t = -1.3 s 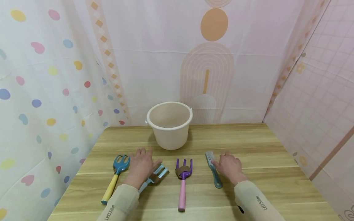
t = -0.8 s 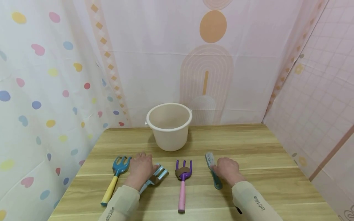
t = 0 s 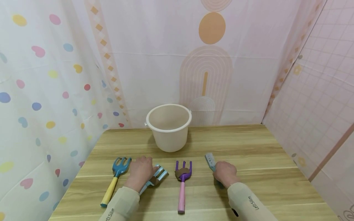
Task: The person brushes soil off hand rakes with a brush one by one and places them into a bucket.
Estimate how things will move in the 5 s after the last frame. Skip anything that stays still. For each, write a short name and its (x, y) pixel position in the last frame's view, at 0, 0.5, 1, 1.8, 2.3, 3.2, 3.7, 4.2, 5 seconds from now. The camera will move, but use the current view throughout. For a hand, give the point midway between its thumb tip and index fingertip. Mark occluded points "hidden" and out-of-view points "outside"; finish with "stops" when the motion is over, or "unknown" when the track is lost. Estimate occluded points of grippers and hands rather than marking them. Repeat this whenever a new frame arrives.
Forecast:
blue-gray scrub brush: (213, 166) (213, 166) (214, 166) (214, 164) (215, 161) (214, 156) stops
left hand: (146, 166) (147, 166) (148, 166) (149, 167) (153, 167) (164, 176) (171, 178) (175, 186) (169, 187)
right hand: (209, 173) (211, 174) (210, 174) (209, 172) (209, 168) (208, 160) stops

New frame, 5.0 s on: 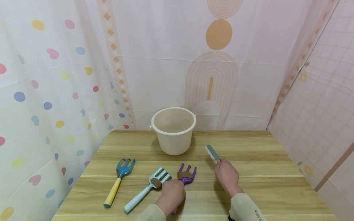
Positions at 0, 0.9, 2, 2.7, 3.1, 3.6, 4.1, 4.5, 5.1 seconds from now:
blue-gray scrub brush: (217, 158) (218, 159) (207, 155) (198, 165) (199, 164) (199, 163) (201, 162) (203, 159) (200, 161)
purple hand rake with pink handle: (183, 183) (181, 178) (176, 167) stops
left hand: (172, 189) (171, 181) (166, 172) stops
right hand: (210, 163) (211, 162) (200, 162) (193, 169) (194, 169) (194, 168) (195, 167) (196, 165) (194, 168)

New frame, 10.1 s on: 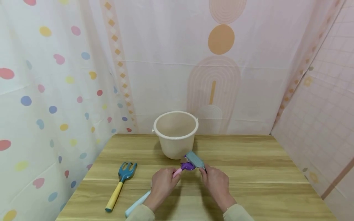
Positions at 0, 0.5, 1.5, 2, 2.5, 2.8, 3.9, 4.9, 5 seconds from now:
blue-gray scrub brush: (201, 165) (202, 165) (204, 164) (206, 163) (210, 161) (203, 165) (211, 161) (203, 165) (199, 167)
right hand: (194, 168) (195, 168) (198, 168) (199, 167) (202, 166) (196, 169) (203, 168) (196, 169) (192, 169)

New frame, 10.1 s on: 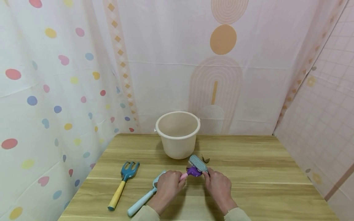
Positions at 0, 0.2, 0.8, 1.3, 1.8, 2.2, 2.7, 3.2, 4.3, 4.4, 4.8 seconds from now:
blue-gray scrub brush: (204, 168) (205, 168) (210, 166) (204, 168) (206, 168) (213, 167) (201, 169) (208, 167) (200, 169) stops
right hand: (197, 170) (197, 170) (201, 170) (196, 171) (199, 171) (205, 170) (194, 170) (201, 172) (194, 171) stops

